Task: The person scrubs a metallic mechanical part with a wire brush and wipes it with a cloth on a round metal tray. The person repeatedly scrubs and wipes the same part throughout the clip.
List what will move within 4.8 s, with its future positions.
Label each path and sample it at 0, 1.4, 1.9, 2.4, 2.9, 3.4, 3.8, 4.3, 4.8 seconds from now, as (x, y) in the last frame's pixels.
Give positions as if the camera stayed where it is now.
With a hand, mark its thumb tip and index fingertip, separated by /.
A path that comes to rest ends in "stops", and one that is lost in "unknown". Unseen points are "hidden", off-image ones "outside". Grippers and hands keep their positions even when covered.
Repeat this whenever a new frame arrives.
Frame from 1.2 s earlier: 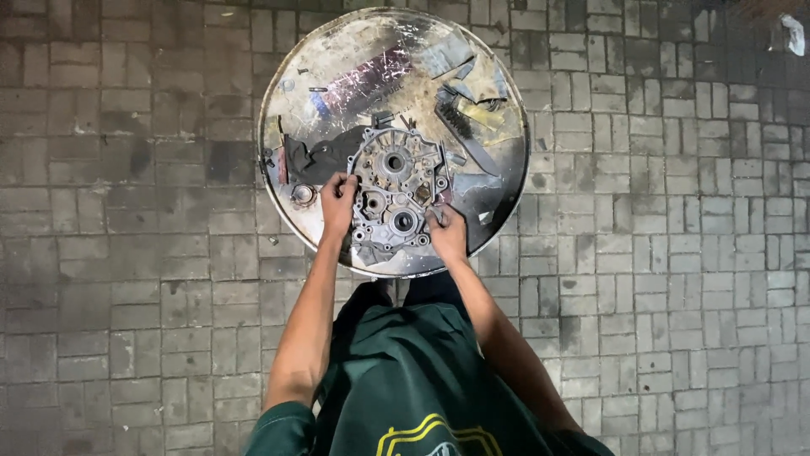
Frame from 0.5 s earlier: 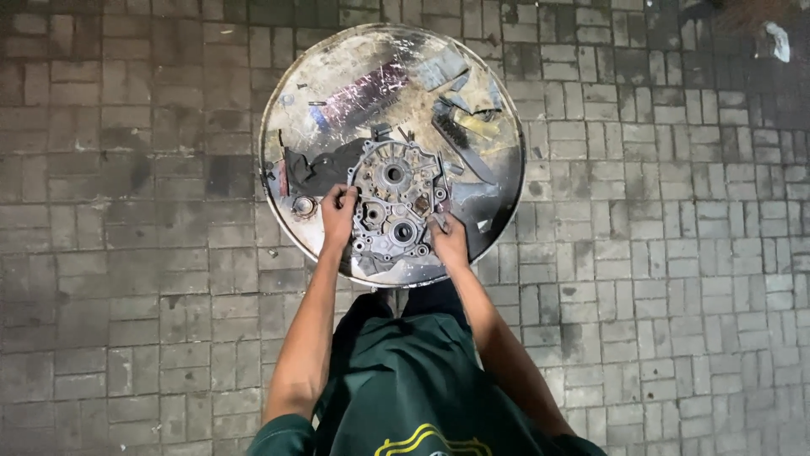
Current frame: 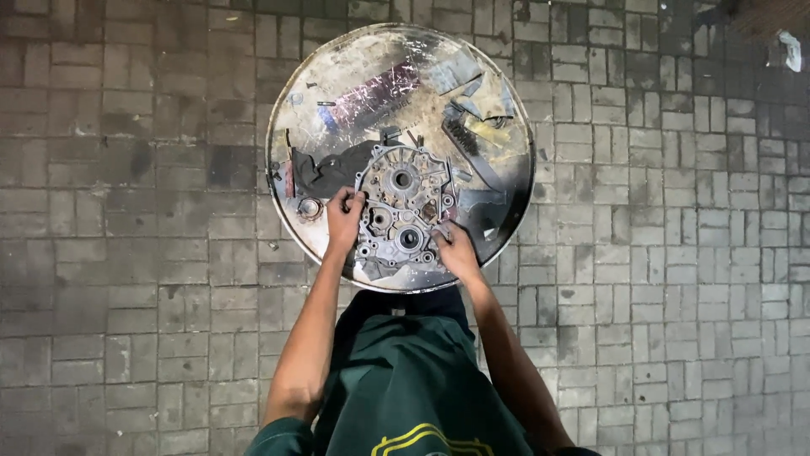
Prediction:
small grey abrasive cloth scrap: (442, 231) (446, 259) (449, 258) (450, 262) (444, 253) (446, 257) (447, 259) (447, 256) (447, 268)
left hand: (361, 194)/(361, 200) (362, 191)/(362, 198) (362, 193)/(363, 200) (365, 192)/(364, 197) (377, 195)/(357, 199) stops
right hand: (439, 229)/(441, 228) (439, 257)/(434, 264) (439, 258)/(436, 260) (439, 259)/(436, 260) (437, 248)/(438, 256) (438, 253)/(440, 262) (438, 258)/(437, 262) (436, 255)/(437, 263) (446, 258)/(441, 258)

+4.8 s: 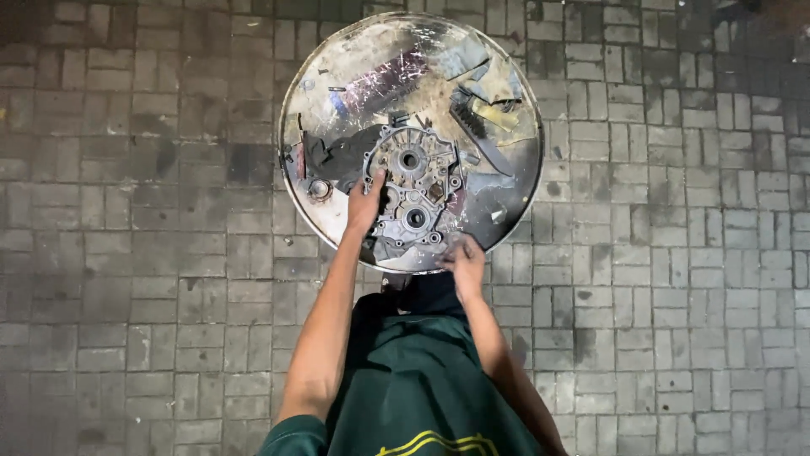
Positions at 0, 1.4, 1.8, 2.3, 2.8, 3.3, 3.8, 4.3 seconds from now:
small grey abrasive cloth scrap: (453, 248) (449, 228) stops
right hand: (452, 238)/(447, 238) (434, 230)/(437, 229) (436, 226)/(438, 225) (435, 230)/(434, 224) (433, 227)/(431, 223) (437, 230)/(437, 227) stops

